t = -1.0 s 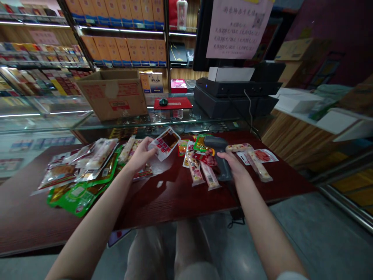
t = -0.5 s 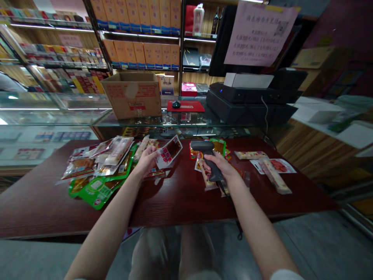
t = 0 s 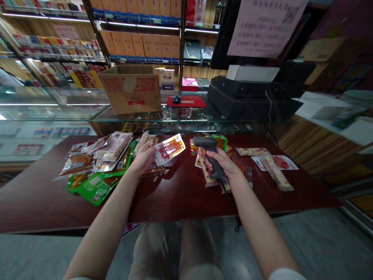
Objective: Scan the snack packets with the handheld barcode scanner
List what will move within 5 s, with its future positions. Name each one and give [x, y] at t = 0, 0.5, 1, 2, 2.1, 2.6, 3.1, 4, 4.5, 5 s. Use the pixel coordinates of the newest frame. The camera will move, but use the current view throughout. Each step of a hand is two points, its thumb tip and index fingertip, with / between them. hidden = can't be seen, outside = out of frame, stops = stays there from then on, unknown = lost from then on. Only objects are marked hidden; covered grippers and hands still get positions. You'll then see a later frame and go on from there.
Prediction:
gray handheld barcode scanner: [212, 156] [213, 154] [248, 169] [243, 174] [242, 173] [240, 177] [237, 182] [242, 174] [248, 172] [245, 172]
white and dark red snack packet: [169, 149] [137, 144] [153, 147] [162, 160] stops
long wrapped nougat bar: [207, 170] [207, 170] [207, 170] [199, 159] [186, 156] [184, 154] [179, 148] [151, 152] [153, 156] [153, 156]
white and red snack packet: [199, 160] [199, 160] [199, 160] [199, 160] [199, 160] [199, 160] [199, 160] [199, 160] [204, 154] [196, 147]
left hand: [159, 149]/[151, 148] [128, 148]/[132, 143] [149, 155]/[149, 145] [198, 164]/[195, 164] [186, 161]/[189, 162] [180, 157]/[186, 154] [184, 157]/[183, 151] [159, 163]/[158, 153] [211, 167]/[204, 158] [201, 156]/[195, 149]
right hand: [205, 152]/[203, 155] [206, 152]/[204, 154] [245, 166]/[236, 162] [240, 166]/[232, 169] [239, 168]/[231, 170] [237, 173]/[230, 174] [232, 179]/[229, 179] [238, 170]/[229, 167] [246, 168]/[238, 165] [242, 168]/[235, 164]

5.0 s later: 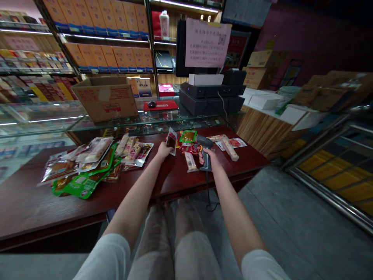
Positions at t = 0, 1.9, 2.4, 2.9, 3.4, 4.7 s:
gray handheld barcode scanner: [206, 152] [205, 153] [207, 151] [205, 152] [201, 158] [203, 156]
white and red snack packet: [171, 142] hidden [127, 154] stops
red and orange snack pouch: [171, 141] [171, 141] [173, 140] [162, 138] [156, 142] [116, 150]
right hand: [203, 148]/[199, 148] [202, 151]/[200, 151] [203, 148]/[200, 148] [202, 150]/[199, 151] [196, 156]/[193, 157] [199, 153]/[197, 154]

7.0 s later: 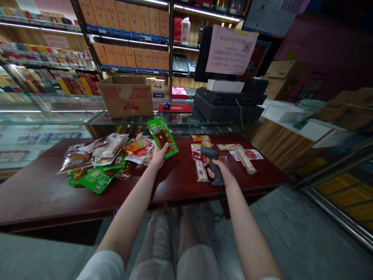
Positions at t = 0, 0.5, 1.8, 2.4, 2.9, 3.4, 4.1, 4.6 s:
gray handheld barcode scanner: [213, 163] [213, 164] [225, 157] [239, 162] [232, 161] [204, 152] [202, 156] [200, 159]
green snack pouch: [162, 137] [165, 137] [134, 148] stops
red and clear spicy strip packet: [199, 152] [199, 152] [199, 152] [204, 156] [177, 136] [156, 140] [154, 145] [149, 142]
left hand: [169, 143]/[164, 137] [168, 141]/[164, 136] [174, 147]/[169, 143] [192, 151]/[189, 151] [172, 133]/[169, 135] [137, 130]/[149, 130] [147, 130]/[153, 129] unknown
right hand: [212, 161]/[207, 162] [209, 164]/[207, 164] [226, 155]/[221, 154] [238, 162]/[233, 159] [230, 160]/[228, 157] [203, 150]/[201, 155] [202, 154]/[196, 159] [204, 158]/[196, 158]

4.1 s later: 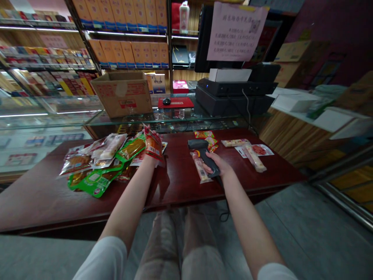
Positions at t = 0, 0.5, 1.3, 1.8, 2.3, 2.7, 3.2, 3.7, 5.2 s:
gray handheld barcode scanner: [205, 156] [203, 158] [211, 150] [210, 152] [215, 150] [221, 149] [217, 149] [207, 155] [206, 153]
red and clear spicy strip packet: [153, 145] [147, 142] [136, 138] [138, 146] [136, 163] stops
long wrapped nougat bar: [200, 168] [200, 168] [200, 168] [200, 168] [200, 168] [187, 161] [177, 145] [165, 141] [149, 136]
right hand: [205, 153]/[198, 159] [207, 158]/[198, 158] [211, 149]/[206, 151] [211, 151]/[205, 154] [215, 149]/[211, 152] [222, 146]/[218, 149] [217, 147]/[212, 149] [204, 155]/[204, 156] [203, 154]/[199, 153]

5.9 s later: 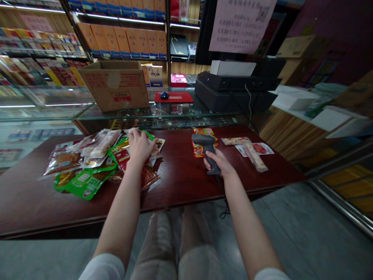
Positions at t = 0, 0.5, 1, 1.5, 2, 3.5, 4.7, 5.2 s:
gray handheld barcode scanner: [209, 152] [224, 144] [226, 144] [227, 148] [199, 152] [228, 145] [226, 150] [216, 154]
long wrapped nougat bar: [133, 133] [149, 134] [166, 143] stops
small orange snack packet: [198, 150] [198, 150] [201, 147] [184, 137] [158, 134] hidden [156, 144] [156, 144]
small orange snack packet: [213, 141] [213, 141] [213, 141] [213, 141] [213, 141] [213, 141] [189, 134] [180, 141]
left hand: [154, 138]/[148, 137] [158, 144]/[161, 139] [198, 144]/[188, 143] [186, 133]/[183, 132] [157, 132]/[158, 127] [173, 150]/[169, 150] [185, 142]/[182, 129] [180, 150]/[180, 137]
right hand: [205, 152]/[203, 151] [223, 142]/[218, 143] [224, 143]/[223, 145] [224, 147]/[223, 147] [197, 153]/[193, 151] [226, 144]/[223, 143] [225, 150]/[222, 151] [216, 156]/[209, 153]

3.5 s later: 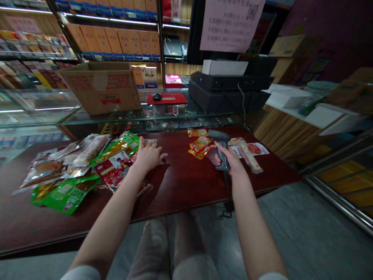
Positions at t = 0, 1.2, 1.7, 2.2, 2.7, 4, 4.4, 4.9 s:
gray handheld barcode scanner: [221, 148] [220, 152] [209, 158] [210, 157] [217, 152] hidden [230, 152] [224, 151]
small orange snack packet: [200, 143] [179, 138] [170, 145] [170, 145] [139, 138] [147, 153] stops
long wrapped nougat bar: [235, 142] [235, 142] [235, 142] [235, 142] [235, 142] hidden [198, 143] [183, 136]
long wrapped nougat bar: [249, 158] [249, 158] [249, 158] [249, 158] [249, 158] hidden [218, 163] [218, 163]
white packet with red food picture: [254, 149] [254, 149] [254, 149] [254, 149] [254, 149] hidden [218, 152] [218, 152]
left hand: [166, 155]/[162, 154] [177, 145]/[174, 132] [172, 154]/[172, 140] [172, 155]/[169, 143] [150, 146]/[146, 138] [174, 157]/[177, 154] [190, 151]/[188, 141] [177, 146]/[176, 139]
right hand: [218, 146]/[217, 145] [218, 153]/[215, 154] [209, 160]/[202, 157] [210, 160]/[205, 160] [214, 153]/[211, 153] unknown

